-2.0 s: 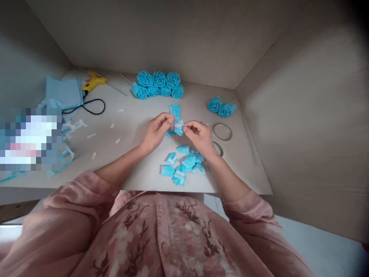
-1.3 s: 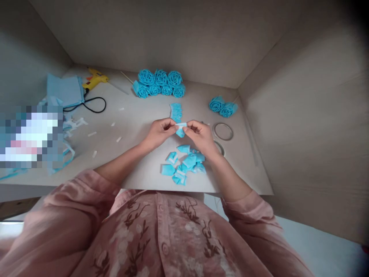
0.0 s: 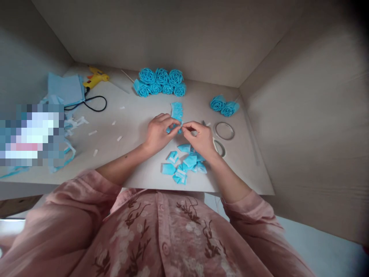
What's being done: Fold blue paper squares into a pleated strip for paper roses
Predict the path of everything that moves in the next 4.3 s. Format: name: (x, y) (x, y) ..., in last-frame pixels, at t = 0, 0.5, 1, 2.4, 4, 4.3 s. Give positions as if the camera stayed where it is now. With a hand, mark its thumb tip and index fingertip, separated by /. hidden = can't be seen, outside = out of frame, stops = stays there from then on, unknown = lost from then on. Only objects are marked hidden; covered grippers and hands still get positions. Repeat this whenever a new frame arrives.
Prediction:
folded blue paper petal: (180, 130) (180, 131) (180, 131) (181, 132) (198, 113) (199, 111)
left hand: (179, 126)/(180, 127) (178, 126)/(180, 128) (179, 126)/(182, 129) (180, 127)/(180, 130) (96, 91)/(91, 98) (77, 116)/(73, 120)
right hand: (183, 129)/(180, 130) (184, 129)/(180, 131) (184, 129)/(182, 130) (185, 130)/(183, 132) (201, 113)/(200, 115) (202, 112)/(204, 113)

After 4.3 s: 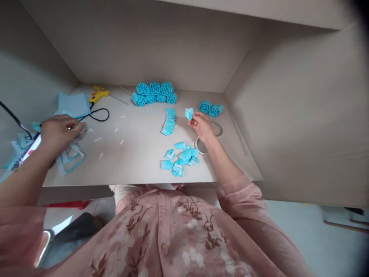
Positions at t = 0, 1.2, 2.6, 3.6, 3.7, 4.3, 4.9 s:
folded blue paper petal: (189, 114) (190, 113) (191, 64) (174, 126) stops
pleated blue paper strip: (169, 122) (169, 122) (167, 95) (168, 109) (168, 109) (169, 110) (172, 114)
left hand: (85, 126)/(81, 129) (168, 108)/(168, 109) (171, 111)/(169, 119) (170, 115)/(169, 124) (170, 115)/(169, 124) (171, 115)/(170, 125) (171, 116)/(172, 125)
right hand: (191, 114)/(193, 115) (193, 114)/(193, 112) (193, 66)/(192, 65) (177, 124)/(181, 111) stops

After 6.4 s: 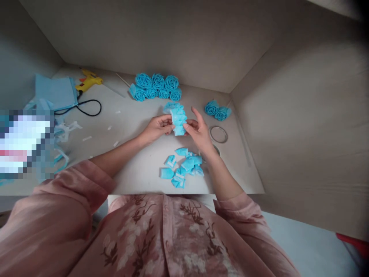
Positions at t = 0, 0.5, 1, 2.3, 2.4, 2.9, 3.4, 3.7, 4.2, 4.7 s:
pleated blue paper strip: (178, 115) (178, 115) (178, 111) (177, 116) (177, 116) (178, 116) (178, 120) (178, 117) (179, 120) (182, 124)
left hand: (179, 128)/(177, 122) (179, 126)/(178, 123) (178, 129)/(178, 120) (178, 129)/(178, 120) (177, 128)/(177, 120) (178, 130)/(178, 120) (178, 129)/(176, 127) (179, 130)/(176, 128) (179, 130)/(174, 131) (180, 129)/(174, 136)
right hand: (185, 123)/(191, 106) (182, 127)/(185, 111) (184, 125)/(186, 110) (181, 127)/(181, 116) (183, 126)/(181, 115) (184, 126)/(181, 115) (179, 130)/(180, 115) (182, 127)/(180, 115) (180, 128)/(180, 115) (183, 126)/(185, 110)

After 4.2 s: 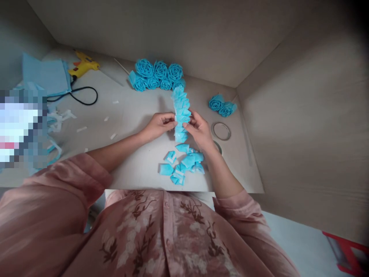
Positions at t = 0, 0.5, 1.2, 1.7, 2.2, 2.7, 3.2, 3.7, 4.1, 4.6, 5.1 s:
pleated blue paper strip: (182, 113) (184, 118) (181, 120) (180, 119) (180, 124) (177, 127) (177, 127) (186, 117) (189, 117) (184, 114) (190, 114)
left hand: (181, 124)/(176, 126) (183, 124)/(176, 131) (180, 122)/(174, 125) (181, 118)/(173, 121) (181, 121)/(177, 123) (179, 122)/(173, 125) (177, 120)/(175, 123) (182, 125)/(182, 126) (182, 122)/(184, 117) (181, 120)/(176, 122) (180, 117)/(178, 122)
right hand: (182, 123)/(183, 108) (186, 121)/(188, 103) (182, 124)/(189, 102) (186, 122)/(187, 102) (183, 122)/(186, 103) (181, 124)/(184, 105) (186, 120)/(184, 106) (191, 117)/(191, 111) (197, 115)/(199, 112) (185, 122)/(184, 110) (189, 118)/(190, 109)

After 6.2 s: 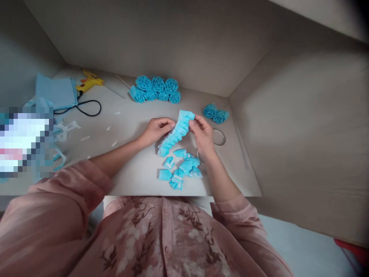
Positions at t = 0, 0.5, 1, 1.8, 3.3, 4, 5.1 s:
pleated blue paper strip: (178, 132) (177, 120) (182, 114) (180, 115) (182, 109) (183, 105) (182, 105)
left hand: (177, 124)/(174, 129) (180, 107)/(175, 111) (185, 101)/(178, 107) (182, 102)/(176, 107) (178, 90)/(177, 103) (178, 88)/(176, 102) (180, 98)/(174, 104)
right hand: (190, 121)/(188, 116) (189, 106)/(187, 104) (195, 88)/(193, 98) (189, 94)/(188, 87) (188, 95)/(189, 81) (187, 95)/(189, 80) (190, 92)/(189, 81)

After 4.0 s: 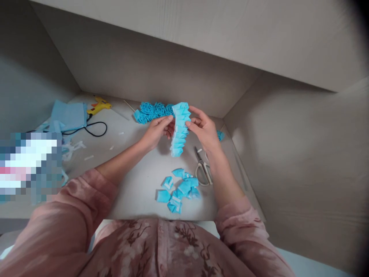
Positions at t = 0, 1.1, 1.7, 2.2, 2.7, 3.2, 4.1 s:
pleated blue paper strip: (180, 129) (180, 129) (182, 130) (179, 125) (179, 121) (180, 120) (178, 116)
left hand: (176, 116)/(175, 126) (178, 123)/(173, 128) (179, 124)/(174, 129) (174, 118)/(170, 123) (176, 123)/(174, 117) (178, 126)/(176, 116) (180, 128)/(176, 109)

